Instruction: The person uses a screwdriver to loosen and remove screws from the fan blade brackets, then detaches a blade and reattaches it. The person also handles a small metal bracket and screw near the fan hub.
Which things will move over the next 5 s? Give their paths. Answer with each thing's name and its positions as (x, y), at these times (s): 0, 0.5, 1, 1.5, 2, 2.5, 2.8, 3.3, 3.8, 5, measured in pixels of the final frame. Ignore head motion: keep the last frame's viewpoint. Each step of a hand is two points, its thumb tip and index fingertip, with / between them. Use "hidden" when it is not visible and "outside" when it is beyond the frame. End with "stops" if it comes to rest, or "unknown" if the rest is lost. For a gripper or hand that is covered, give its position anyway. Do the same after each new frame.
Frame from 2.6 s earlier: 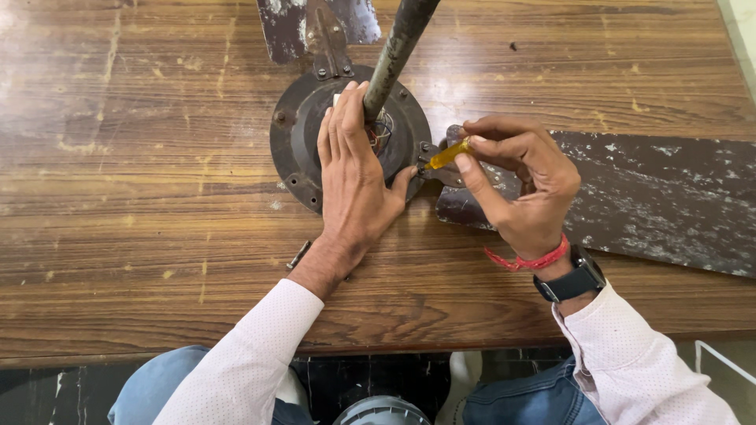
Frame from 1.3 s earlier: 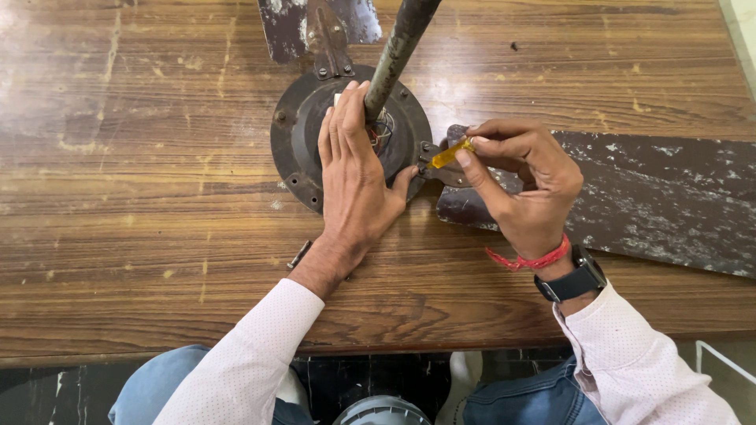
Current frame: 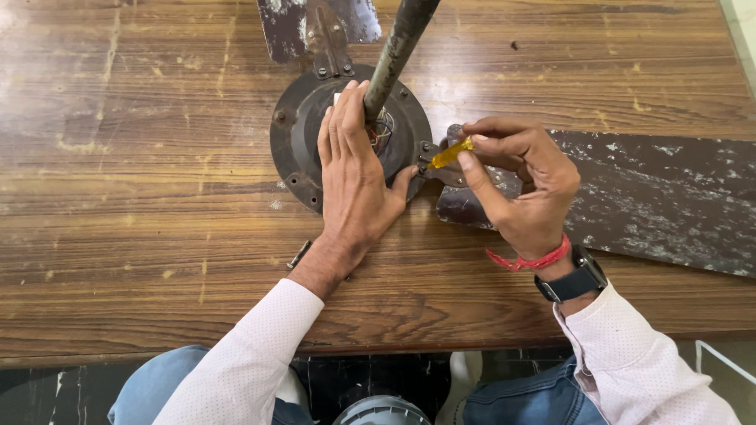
yellow screwdriver: (448, 155) (450, 155) (449, 154) (446, 158) (432, 165) (413, 230) (405, 250) (407, 255) (413, 252) hidden
ceiling fan with downrod and two blades: (351, 139) (351, 138) (352, 138) (352, 137) (344, 151) (340, 167) (325, 174) (328, 188) (335, 179) (377, 147)
brown fan blade with chipped paint: (632, 149) (632, 149) (632, 149) (632, 149) (632, 149) (632, 149) (632, 149) (632, 149) (632, 149) (590, 180)
left hand: (412, 164)/(358, 86) (413, 165)/(359, 88) (414, 165)/(360, 87) (414, 164)/(359, 84) (398, 169)/(345, 99) (358, 144)/(344, 130) (333, 144)/(321, 134) (332, 171)/(312, 163) (329, 175)/(309, 152) (423, 203)/(379, 118)
right hand: (465, 154)/(478, 150) (468, 153)/(480, 148) (465, 153)/(479, 146) (463, 154)/(478, 151) (446, 162)/(460, 154) (425, 219)/(432, 207) (416, 237)/(421, 228) (415, 239)/(420, 234) (423, 236)/(428, 229) (459, 196)/(457, 160)

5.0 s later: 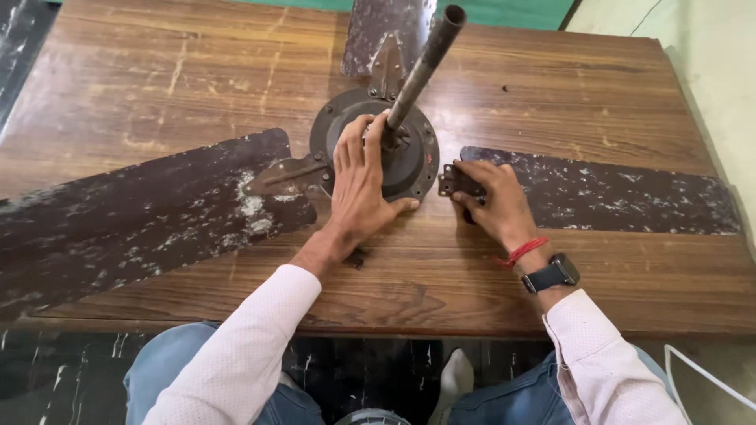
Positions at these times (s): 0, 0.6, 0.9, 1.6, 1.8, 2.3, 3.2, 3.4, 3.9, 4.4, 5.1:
yellow screwdriver: hidden hidden hidden hidden hidden hidden hidden hidden hidden (451, 262) (432, 268)
ceiling fan with downrod and two blades: (374, 144) (371, 136) (368, 133) (365, 129) (365, 128) (362, 127) (359, 129) (359, 128) (359, 128) (358, 131) (356, 136)
brown fan blade with chipped paint: (593, 195) (575, 256) (569, 249) (558, 238) (556, 237) (551, 236) (543, 232) (541, 231) (529, 229) (517, 236) (513, 244)
small metal bracket with bolt: (354, 257) (354, 257) (354, 257) (354, 257) (354, 257) (354, 257) (354, 257) (354, 257) (354, 257) (354, 257) (310, 248)
left hand: (417, 205)/(379, 114) (415, 193)/(379, 108) (417, 182)/(377, 105) (416, 175)/(369, 100) (415, 174)/(369, 100) (414, 172)/(364, 99) (413, 170)/(362, 101) (413, 171)/(360, 99) stops
right hand: (454, 200)/(455, 163) (429, 199)/(445, 165) (429, 198)/(444, 162) (428, 196)/(444, 162) (428, 197)/(443, 162) (426, 196)/(441, 158) (424, 194)/(439, 156) (424, 193)/(438, 156) (429, 192)/(435, 168) (367, 288)/(366, 273) (365, 291)/(356, 281)

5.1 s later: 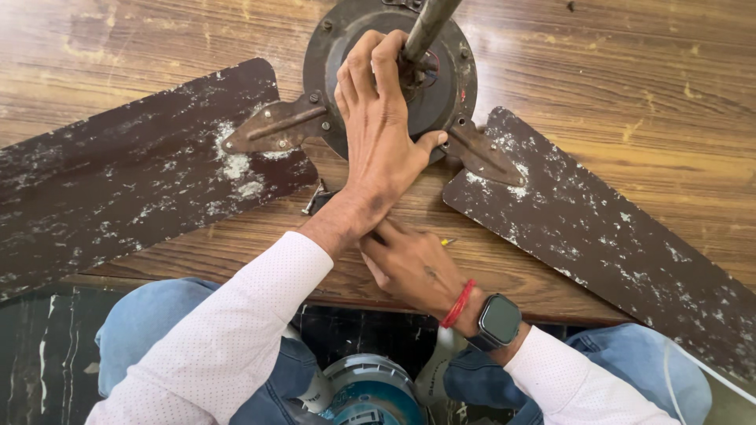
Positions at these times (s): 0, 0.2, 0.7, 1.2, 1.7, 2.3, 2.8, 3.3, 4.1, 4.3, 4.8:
yellow screwdriver: (445, 242) (446, 242) (497, 210) (572, 163) (518, 154) (523, 150) (521, 152) (519, 152) (520, 153) (515, 155) (511, 157)
brown fan blade with chipped paint: (612, 238) (615, 242) (616, 244) (641, 257) (629, 250) (631, 249) (630, 247) stops
small dark screw: hidden hidden hidden (501, 127) (472, 123) (472, 124) (471, 118) (472, 119) hidden hidden hidden
left hand: (444, 133)/(401, 38) (443, 132)/(401, 37) (442, 134)/(402, 35) (444, 133)/(409, 30) (442, 126)/(400, 27) (462, 128)/(407, 27) (461, 126)/(402, 29) (462, 126)/(404, 32) (461, 126)/(403, 34) (457, 122)/(403, 33) (457, 118)/(402, 35)
right hand: (369, 255)/(362, 243) (371, 257)/(363, 244) (392, 258)/(370, 238) (510, 140)/(514, 123) (478, 132)/(482, 115) (479, 131)/(483, 118) (479, 129)/(485, 114) (480, 127)/(486, 112) (474, 141)/(486, 118) (465, 145)/(483, 117) (466, 139)/(481, 115)

